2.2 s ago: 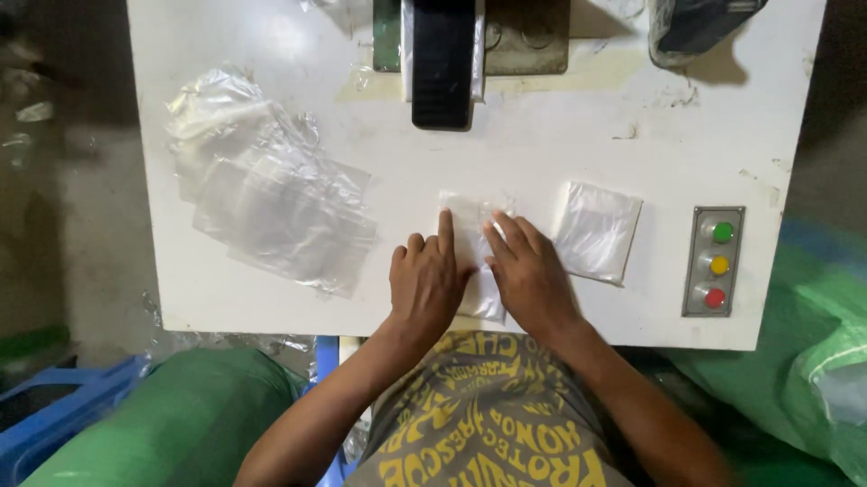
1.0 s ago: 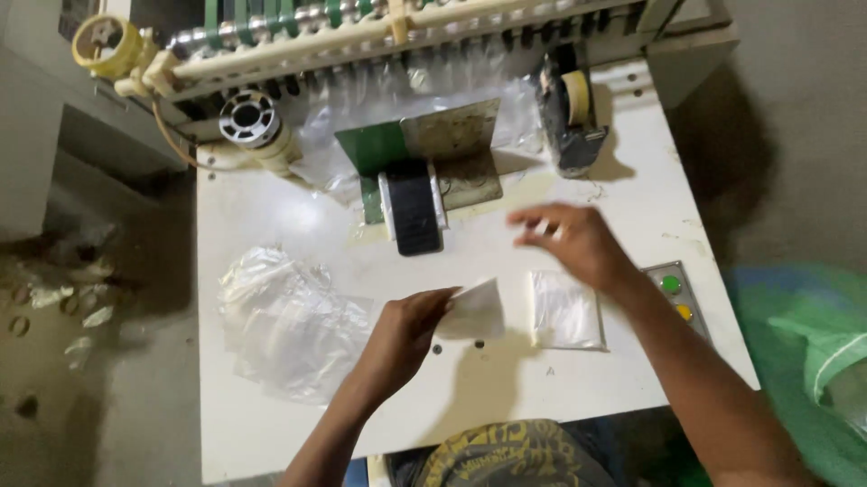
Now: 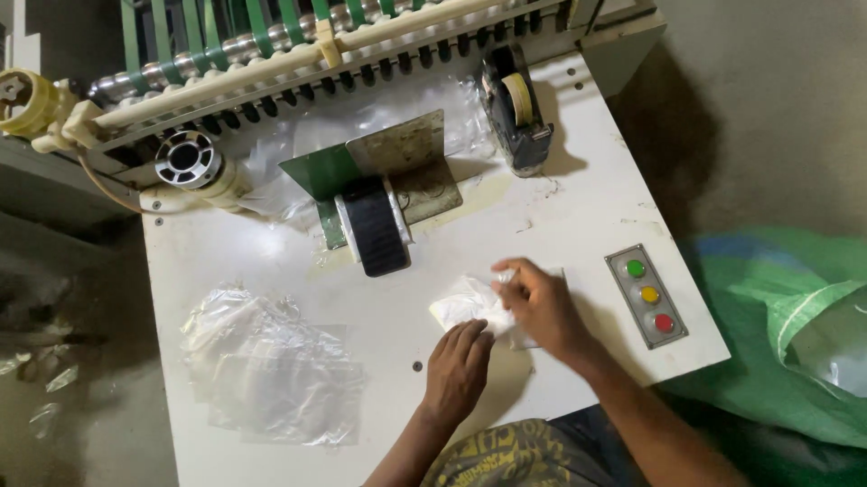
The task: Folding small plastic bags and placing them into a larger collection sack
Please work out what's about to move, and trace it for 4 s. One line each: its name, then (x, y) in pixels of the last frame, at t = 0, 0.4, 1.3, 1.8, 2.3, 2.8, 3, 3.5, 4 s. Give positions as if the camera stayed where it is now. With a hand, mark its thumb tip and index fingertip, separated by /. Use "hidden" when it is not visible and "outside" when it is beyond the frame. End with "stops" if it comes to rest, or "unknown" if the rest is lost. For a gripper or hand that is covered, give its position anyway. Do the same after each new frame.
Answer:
folded plastic bag packet: (470, 308) (497, 325) (689, 259) hidden hidden hidden hidden hidden hidden
left hand: (483, 340)/(488, 335) (500, 344)/(512, 330) (507, 317)/(516, 327) (488, 292)/(483, 322) (456, 275)/(453, 305) (277, 234)/(282, 229) (214, 175)/(247, 202) (278, 177)/(286, 179) (275, 128)/(285, 152)
right hand: (498, 288)/(497, 272) (514, 345)/(537, 331) (696, 291)/(670, 298) (741, 297)/(672, 279) (561, 257)/(553, 304) (512, 180)/(495, 183) (496, 124)/(490, 148) (473, 81)/(465, 123) (439, 86)/(440, 105)

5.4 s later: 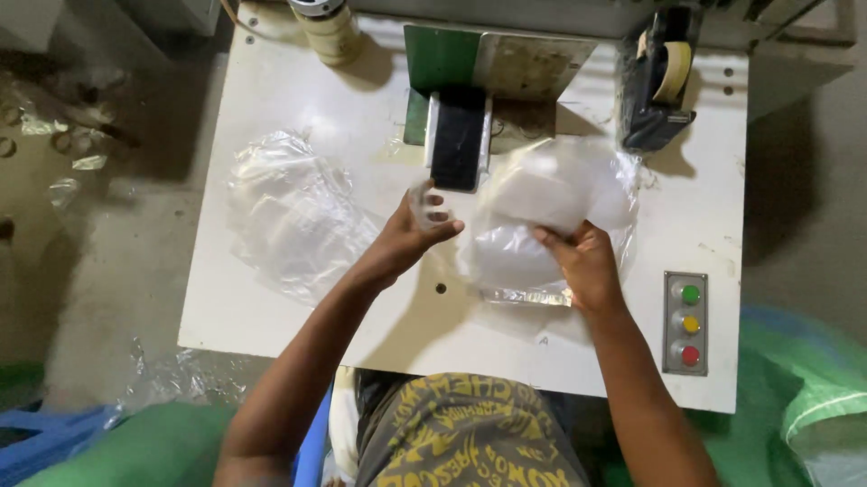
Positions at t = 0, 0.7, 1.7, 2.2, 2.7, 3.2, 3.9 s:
stack of clear plastic bags: (531, 223) (493, 234) (458, 355) (472, 322) (453, 289) (496, 266) (477, 277)
single clear plastic bag: hidden hidden (314, 248) (314, 248) (314, 248) (319, 254) (425, 257)
left hand: (467, 227)/(437, 183) (434, 230)/(461, 247) (429, 354)/(445, 393) (453, 306)/(441, 304) (450, 283)/(438, 252) (347, 288)/(344, 288) (406, 283)/(419, 254)
right hand: (526, 228)/(536, 209) (507, 229)/(508, 213) (481, 377)/(457, 349) (486, 331)/(481, 314) (452, 300)/(451, 268) (493, 280)/(504, 255) (504, 295)/(496, 271)

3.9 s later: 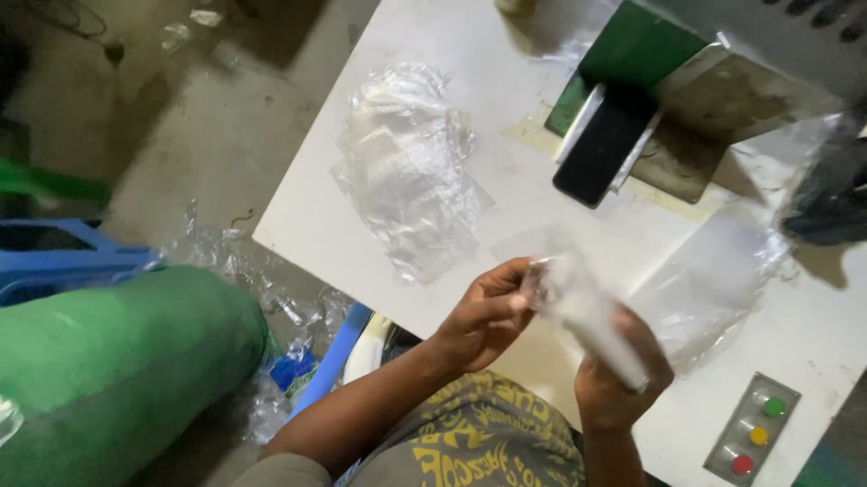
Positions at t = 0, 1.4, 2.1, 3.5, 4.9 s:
stack of clear plastic bags: (589, 318) (549, 296) (532, 322) (582, 288) (623, 366)
left hand: (523, 298)/(543, 271) (542, 312)/(543, 260) (523, 322)/(524, 265) (544, 289)/(592, 290) (652, 333)/(653, 287)
right hand: (604, 345)/(599, 314) (571, 311)/(584, 277) (554, 317)/(565, 285) outside (720, 341)/(761, 349)

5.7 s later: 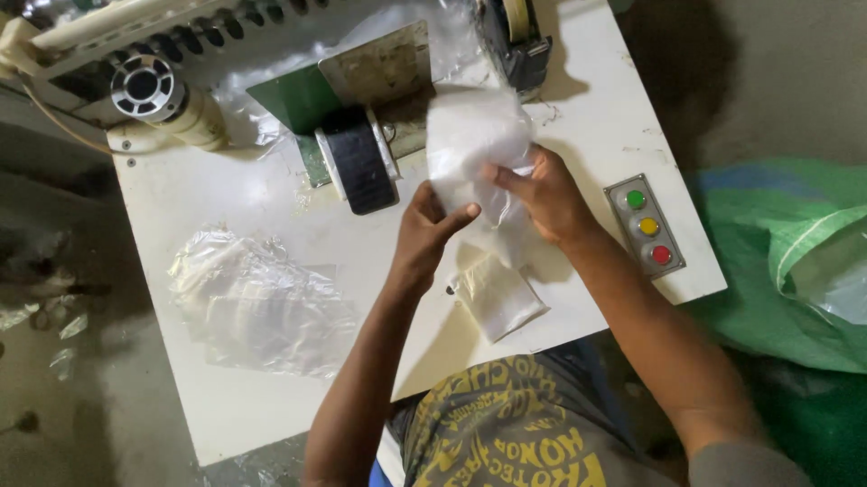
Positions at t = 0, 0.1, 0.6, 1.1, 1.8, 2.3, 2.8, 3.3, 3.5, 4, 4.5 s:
stack of clear plastic bags: (478, 156) (467, 177) (467, 356) (449, 371) (429, 296) (445, 321) (435, 289) (452, 272) (421, 276) (413, 265) (446, 277)
single clear plastic bag: hidden hidden (278, 325) (278, 325) (278, 325) (278, 325) (306, 336) (363, 288) (381, 282) hidden hidden
left hand: (479, 205)/(449, 182) (467, 241)/(436, 222) (439, 374)/(457, 384) (407, 375)/(415, 380) (396, 300)/(380, 281) (317, 330)/(296, 317) (323, 338)/(339, 333) (364, 322)/(358, 288) (377, 315)/(368, 301) (435, 308)/(446, 285) (440, 294)/(413, 256)
right hand: (476, 178)/(484, 158) (470, 231)/(482, 205) (484, 357)/(478, 365) (467, 358)/(444, 368) (436, 307)/(437, 298) (441, 335)/(425, 312) (432, 314)/(417, 290) (425, 281)/(434, 267) (433, 289)/(402, 279) (455, 265)/(446, 268) (457, 260)/(452, 262)

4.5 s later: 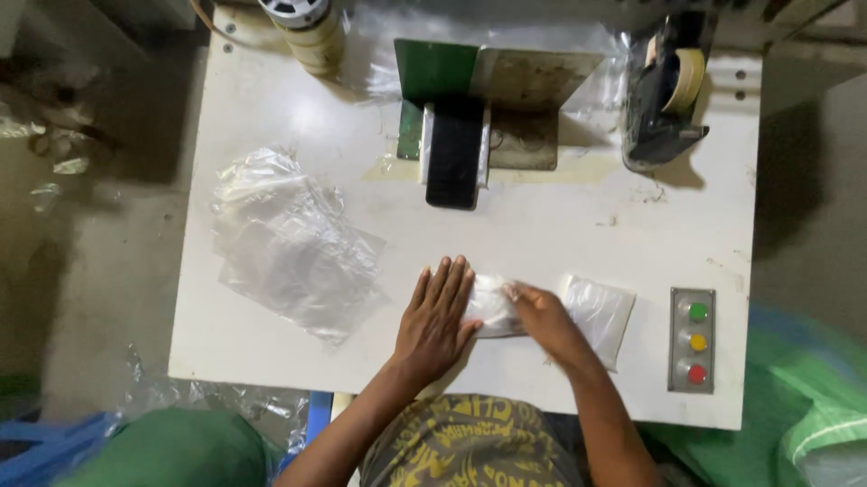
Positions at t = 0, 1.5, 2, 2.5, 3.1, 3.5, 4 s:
stack of clear plastic bags: (485, 306) (488, 358) (496, 351) (489, 297) (508, 294) (527, 297) (578, 343)
left hand: (482, 325)/(472, 276) (487, 350)/(477, 346) (482, 328)/(494, 307) (465, 318)/(496, 304) (489, 318)/(516, 306) (523, 332)/(546, 327) (582, 302)/(584, 284)
right hand: (510, 299)/(500, 297) (495, 345)/(495, 355) (493, 325)/(501, 324) (710, 112)/(702, 144) (648, 199)/(640, 194) (550, 339)/(554, 339) (587, 354)/(579, 358)

